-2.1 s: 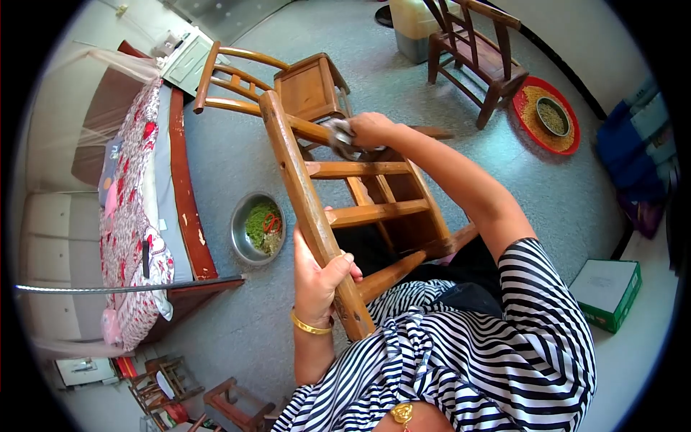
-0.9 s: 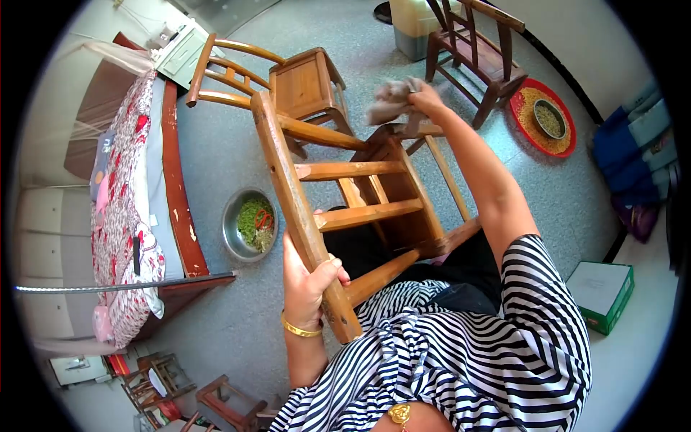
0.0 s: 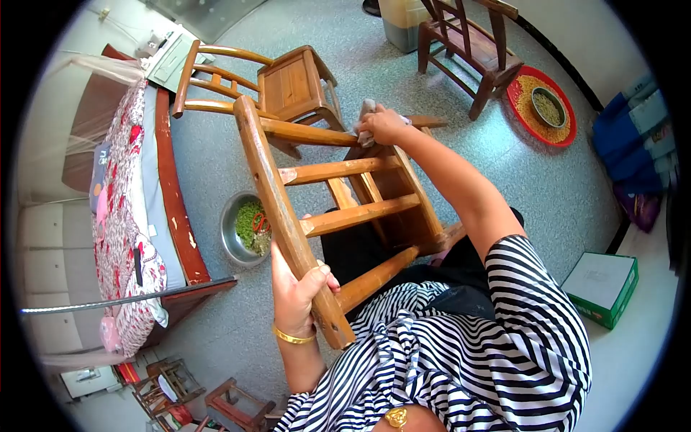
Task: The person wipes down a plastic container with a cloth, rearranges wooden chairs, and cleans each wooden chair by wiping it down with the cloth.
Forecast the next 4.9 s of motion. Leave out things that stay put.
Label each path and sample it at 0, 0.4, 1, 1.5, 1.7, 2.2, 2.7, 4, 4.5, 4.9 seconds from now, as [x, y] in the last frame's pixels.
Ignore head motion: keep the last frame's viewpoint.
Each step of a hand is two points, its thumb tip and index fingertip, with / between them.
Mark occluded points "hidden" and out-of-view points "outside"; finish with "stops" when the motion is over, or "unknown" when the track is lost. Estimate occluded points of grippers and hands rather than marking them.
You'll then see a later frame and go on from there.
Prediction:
wooden chair with slatted back: [356, 194] [368, 196] [386, 203] [391, 162] [389, 158] [400, 157] [403, 172] [402, 166] [399, 136] [377, 123]
grey cleaning cloth: [369, 123] [407, 139] [430, 224] [445, 141] [442, 107] [450, 171] [455, 196] [407, 76] [409, 130] [369, 171]
left hand: [326, 268]/[291, 221] [331, 259]/[303, 215] [338, 245]/[317, 201] [304, 181]/[292, 150] [306, 180]/[293, 150] [332, 168]/[316, 138] [357, 145]/[339, 118] [373, 120]/[343, 76] [360, 115]/[319, 56] [327, 82]/[291, 58]
right hand: [374, 132]/[363, 131] [414, 161]/[401, 148] [448, 242]/[430, 231] [448, 142]/[449, 131] [444, 114]/[444, 102] [455, 180]/[450, 168] [453, 197]/[445, 187] [404, 120]/[381, 113] [409, 159]/[402, 152] [382, 177]/[370, 154]

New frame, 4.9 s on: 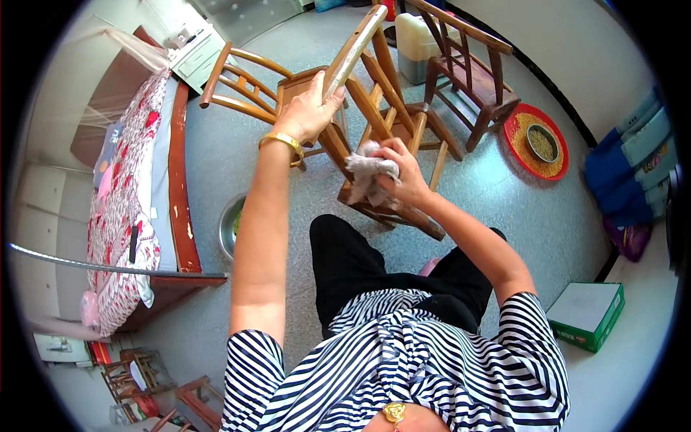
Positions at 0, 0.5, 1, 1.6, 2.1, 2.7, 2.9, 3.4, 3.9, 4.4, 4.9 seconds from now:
wooden chair with slatted back: [380, 132] [378, 134] [377, 138] [370, 160] [373, 163] [395, 162] [400, 158] [396, 152] [399, 155] [407, 138] [407, 138]
grey cleaning cloth: [369, 173] [337, 154] [369, 195] [382, 143] [377, 136] [421, 128] [395, 71] [420, 145] [438, 173] [430, 124] [438, 134]
left hand: [345, 92]/[318, 70] [344, 82]/[318, 72] [342, 113]/[320, 72] [298, 139]/[293, 94] [316, 152]/[306, 99] [334, 154]/[326, 98] [339, 156]/[328, 101] [332, 154]/[324, 100] [332, 153]/[323, 100] [354, 159]/[345, 101] [351, 155]/[345, 100]
right hand: [380, 179]/[372, 158] [339, 164]/[347, 132] [376, 203]/[377, 187] [392, 149]/[390, 122] [381, 163]/[374, 147] [429, 124]/[424, 104] [404, 75]/[404, 55] [426, 145]/[426, 129] [444, 170]/[442, 160] [434, 127]/[430, 117] [441, 134]/[442, 133]

